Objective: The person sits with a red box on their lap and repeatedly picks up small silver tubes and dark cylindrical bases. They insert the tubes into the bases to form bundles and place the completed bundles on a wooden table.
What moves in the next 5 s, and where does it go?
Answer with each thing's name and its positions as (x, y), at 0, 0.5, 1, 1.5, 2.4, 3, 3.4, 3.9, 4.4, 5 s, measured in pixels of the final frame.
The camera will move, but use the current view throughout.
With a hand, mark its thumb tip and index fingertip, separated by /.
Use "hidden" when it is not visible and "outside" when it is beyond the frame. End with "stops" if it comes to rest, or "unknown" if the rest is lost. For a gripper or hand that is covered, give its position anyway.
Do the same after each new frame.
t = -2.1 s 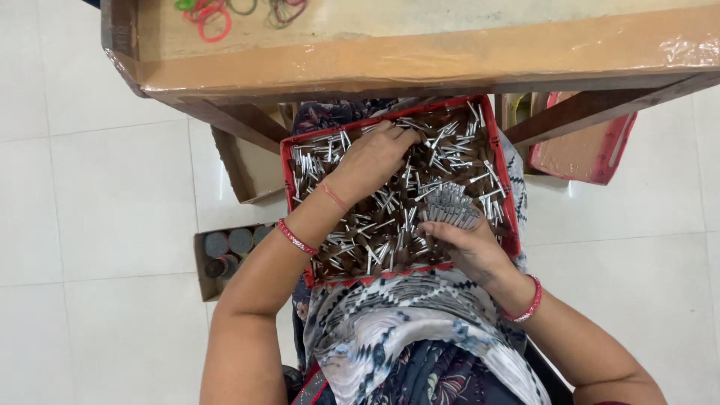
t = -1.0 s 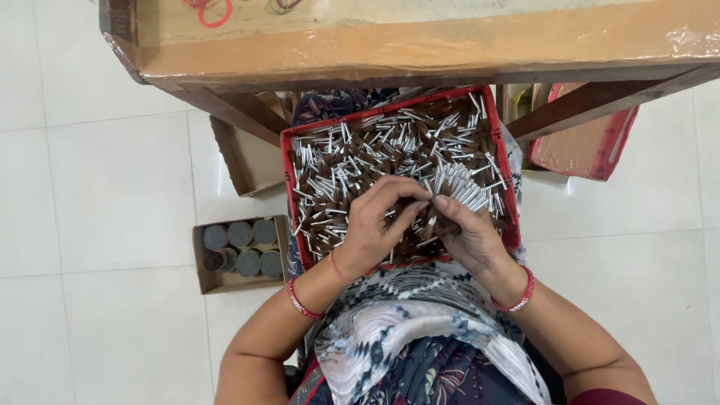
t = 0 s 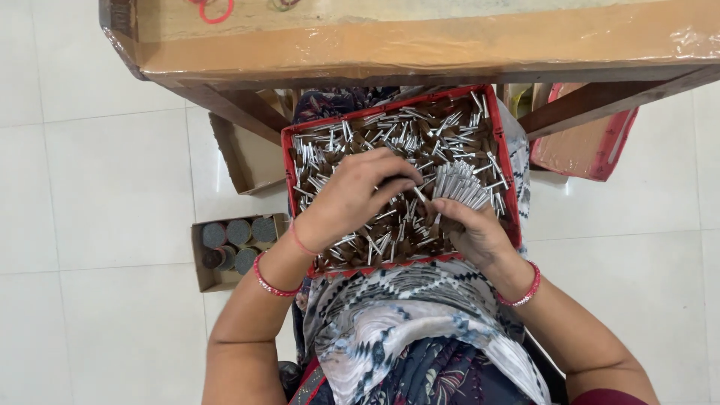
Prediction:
thick bundle of silver tubes with brown ends: (459, 191) (479, 183) (492, 177) (464, 192) (443, 240) (452, 197) (443, 198) (455, 193) (437, 196) (454, 172)
left hand: (410, 186)/(416, 177) (447, 211)/(441, 191) (418, 204)/(416, 195) (443, 233)/(432, 172) (435, 280)/(459, 222) (369, 171)/(368, 161) (395, 213)/(397, 186) (358, 190)/(365, 182) (400, 242)/(422, 226) (429, 223)/(411, 193)
right hand: (442, 205)/(437, 188) (466, 184)/(458, 173) (478, 180)/(472, 178) (447, 203)/(443, 182) (425, 241)/(419, 210) (436, 211)/(435, 197) (429, 211)/(426, 199) (437, 206)/(435, 194) (428, 207)/(425, 197) (441, 178)/(429, 166)

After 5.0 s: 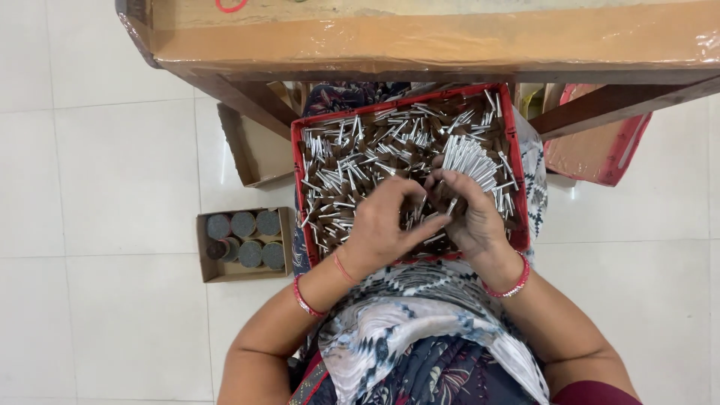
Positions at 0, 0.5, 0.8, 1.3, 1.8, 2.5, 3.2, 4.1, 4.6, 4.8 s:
thick bundle of silver tubes with brown ends: (465, 171) (458, 177) (453, 188) (447, 196) (442, 213) (509, 55) (464, 161) (446, 174) (443, 190) (441, 196)
dark rubber band: outside outside outside outside outside outside (413, 191) hidden hidden hidden
left hand: (438, 221)/(421, 190) (423, 187)/(429, 169) (437, 231)/(460, 154) (440, 238)/(478, 169) (429, 244)/(461, 198) outside (364, 192)/(372, 195) (430, 214)/(414, 148) (432, 234)/(459, 162) (435, 234)/(464, 167)
right hand: (452, 176)/(440, 164) (438, 196)/(433, 173) (429, 206)/(429, 168) (422, 214)/(418, 181) (430, 214)/(425, 189) (460, 84)/(474, 45) (445, 199)/(434, 161) (421, 193)/(440, 161) (418, 217)/(421, 179) (415, 220)/(417, 176)

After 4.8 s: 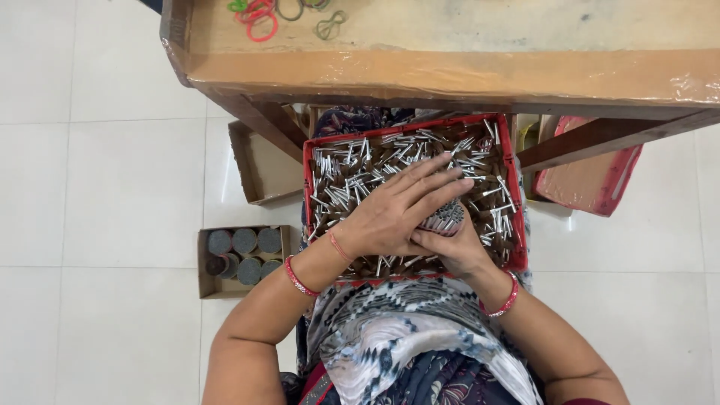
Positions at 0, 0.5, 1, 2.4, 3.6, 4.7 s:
thick bundle of silver tubes with brown ends: (443, 213) (459, 201) outside outside outside outside
left hand: (437, 249)/(467, 185) (456, 235)/(485, 182) (460, 31)/outside outside outside outside
right hand: (418, 235)/(420, 194) (440, 210)/(436, 173) (491, 17)/outside outside outside outside

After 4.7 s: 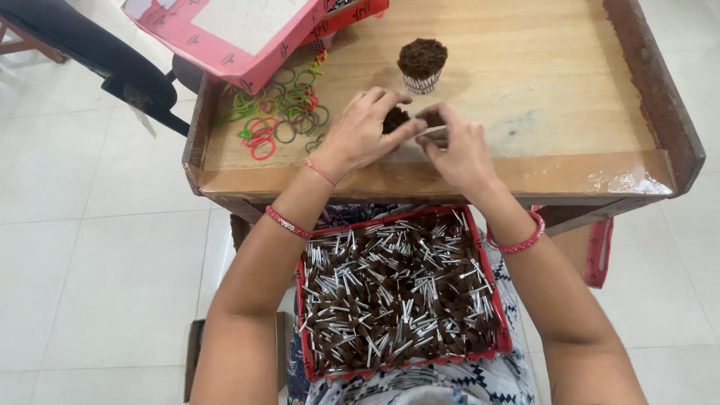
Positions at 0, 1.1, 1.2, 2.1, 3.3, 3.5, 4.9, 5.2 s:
single thin silver tube: (431, 130) (450, 133) (451, 132) (462, 133) hidden hidden hidden hidden
left hand: (415, 125)/(406, 103) (399, 159)/(404, 108) (390, 157)/(410, 113) (404, 146)/(413, 114) (348, 257)/(340, 247) (344, 255)/(339, 250) (353, 293)/(359, 287) (360, 307)/(366, 293)
right hand: (422, 137)/(423, 117) (444, 131)/(447, 123) (444, 130)/(448, 123) (455, 127)/(459, 123) (466, 268)/(465, 258) (455, 259)/(465, 243) (408, 313)/(398, 322) (399, 311)/(382, 316)

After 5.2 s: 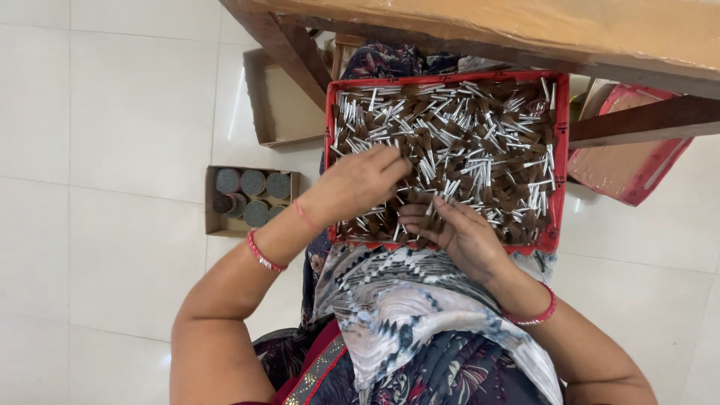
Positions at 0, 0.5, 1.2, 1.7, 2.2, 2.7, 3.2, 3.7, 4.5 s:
small bunch of silver tubes with brown ends: (443, 199) (451, 176) (438, 190) (450, 189) (534, 196) (525, 203) (489, 192) (489, 211) (504, 199)
left hand: (391, 187)/(401, 171) (403, 205)/(421, 190) (429, 236)/(458, 160) (434, 216)/(449, 171) (463, 196)/(480, 165) (479, 193)/(491, 175) (485, 234)/(510, 157) (491, 191)/(499, 155) (482, 203)/(502, 185)
right hand: (439, 197)/(416, 198) (454, 175)/(439, 174) (430, 193)/(421, 181) (443, 186)/(428, 182) (532, 184)/(515, 189) (526, 197)/(496, 201) (488, 195)/(474, 192) (485, 210)/(466, 208) (514, 187)/(484, 190)

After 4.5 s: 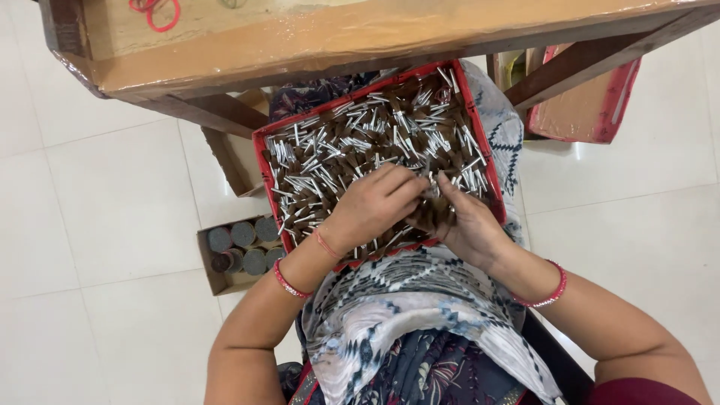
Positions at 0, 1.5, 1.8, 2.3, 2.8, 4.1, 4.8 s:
small bunch of silver tubes with brown ends: (435, 194) (432, 183) (422, 193) (410, 199) (422, 212) (443, 192) (428, 206)
left hand: (413, 204)/(424, 183) (384, 206)/(375, 194) (396, 213)/(387, 183) (409, 257)/(420, 168) (396, 175)/(399, 155) (402, 224)/(411, 212) (405, 211)/(421, 187)
right hand: (445, 178)/(420, 188) (421, 181)/(412, 173) (411, 195)/(398, 188) (400, 204)/(389, 201) (406, 213)/(406, 224) (429, 193)/(417, 185) (406, 214)/(404, 215)

